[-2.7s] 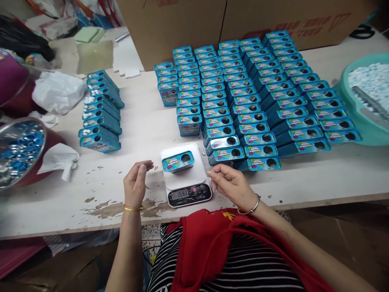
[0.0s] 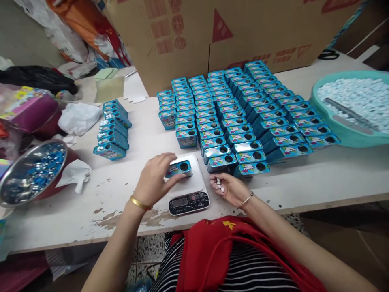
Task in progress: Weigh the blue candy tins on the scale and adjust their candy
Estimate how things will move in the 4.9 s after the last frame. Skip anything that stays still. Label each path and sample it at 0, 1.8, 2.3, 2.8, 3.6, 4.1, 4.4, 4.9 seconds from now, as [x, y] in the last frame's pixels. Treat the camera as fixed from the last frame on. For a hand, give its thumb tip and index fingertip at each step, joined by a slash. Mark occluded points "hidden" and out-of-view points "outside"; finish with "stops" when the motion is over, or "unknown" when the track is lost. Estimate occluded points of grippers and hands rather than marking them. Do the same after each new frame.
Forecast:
handful of white candies: [219, 185] hidden hidden hidden hidden hidden hidden [199, 189]
right hand: [215, 176]/[212, 178] [339, 94]/[346, 98] unknown

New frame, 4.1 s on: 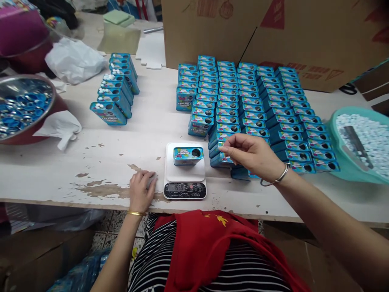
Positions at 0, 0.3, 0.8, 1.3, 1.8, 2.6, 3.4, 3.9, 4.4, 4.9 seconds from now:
handful of white candies: hidden hidden [210, 177] [203, 175] [205, 172] [213, 192] [218, 197] [221, 200] [224, 200] [232, 197]
left hand: [156, 179]/[155, 174] [156, 178]/[156, 174] [183, 173]/[168, 143] [181, 162]/[192, 155] [180, 164]/[192, 157] [203, 189]/[211, 179] [225, 210]/[221, 211] [201, 154]/[203, 149] [200, 171]/[203, 154] [184, 159]/[182, 140]
right hand: [219, 148]/[225, 152] [201, 146]/[208, 152] [208, 160]/[205, 174] [205, 159]/[201, 162] [204, 161]/[199, 161] [213, 181]/[204, 180] [220, 194]/[214, 194] [219, 186]/[210, 186] [221, 190]/[213, 190] [229, 186]/[223, 185]

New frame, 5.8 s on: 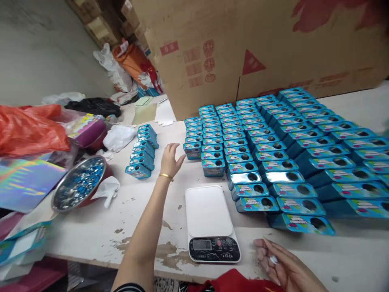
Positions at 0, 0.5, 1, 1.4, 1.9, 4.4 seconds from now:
blue candy tin: [138, 171] [143, 176] [215, 203] [208, 204] stops
left hand: [182, 155]/[178, 145] [146, 177]/[145, 177] [221, 212]/[215, 206] [179, 212]/[174, 201] [178, 222]/[176, 213] [180, 224]/[178, 213]
right hand: [264, 244]/[256, 240] [265, 244]/[257, 243] [272, 258]/[264, 251] [267, 268]/[264, 266] [219, 204]/[224, 208] outside

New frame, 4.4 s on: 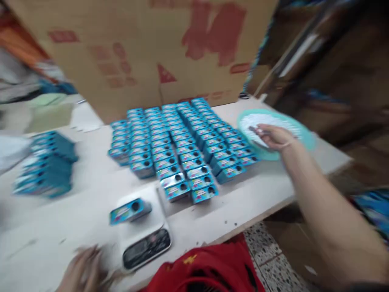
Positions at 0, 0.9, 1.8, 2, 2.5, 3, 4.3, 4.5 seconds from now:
left hand: [103, 257]/[101, 245] [103, 283]/[101, 270] [107, 281]/[105, 269] [107, 281]/[104, 268] [107, 280]/[105, 268] [108, 280]/[106, 269] [129, 229]/[123, 207] [132, 222]/[132, 199]
right hand: [252, 126]/[255, 128] [133, 219]/[132, 217] [124, 224]/[134, 216] [122, 222]/[128, 218] [133, 218]/[126, 223] [135, 224]/[139, 213] [171, 239]/[175, 241] [172, 235]/[177, 239]

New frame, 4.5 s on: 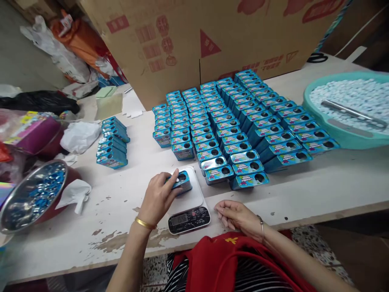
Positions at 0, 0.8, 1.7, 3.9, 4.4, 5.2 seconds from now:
blue candy tin: [181, 182] [159, 148] stops
blue candy tin: [111, 160] [111, 160] [159, 181] [182, 182] stops
handful of white candies: hidden hidden hidden hidden [347, 99] [199, 166]
left hand: [180, 189]/[180, 170] [159, 150]/[159, 142] [156, 186]/[152, 187] unknown
right hand: [217, 207]/[218, 212] [216, 205]/[214, 210] [217, 214]/[216, 213] [328, 107]/[339, 102] [343, 86]/[338, 91] [194, 173]/[195, 172]

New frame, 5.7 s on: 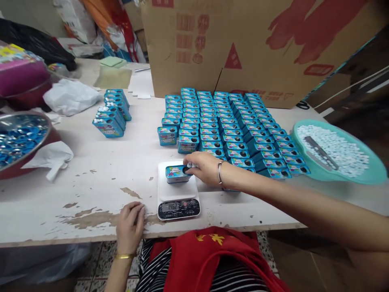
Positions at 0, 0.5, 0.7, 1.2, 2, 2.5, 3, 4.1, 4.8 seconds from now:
blue candy tin: [178, 173] [178, 173] [178, 173] [178, 173] [178, 173] [178, 173] [155, 146] [171, 141] [171, 141]
blue candy tin: [108, 127] [108, 127] [108, 127] [108, 127] [108, 127] [108, 127] [108, 127] [168, 161] [179, 172]
handful of white candies: [210, 157] [205, 161] [211, 163] [194, 162] [216, 177] [213, 195] [221, 211] [216, 209] [218, 216]
left hand: [144, 210]/[145, 206] [145, 210]/[146, 206] [145, 209]/[146, 206] [145, 208]/[146, 205] [146, 209]/[146, 205] [154, 199]/[149, 186] [160, 149]/[158, 140] [168, 162]/[162, 162] [145, 182]/[139, 175]
right hand: [187, 171]/[183, 168] [197, 155]/[200, 160] [204, 162]/[205, 163] [187, 166]/[184, 167] [209, 170]/[206, 168] [202, 182]/[200, 186] [213, 196]/[207, 202] [210, 194]/[205, 199] [217, 215]/[213, 212]

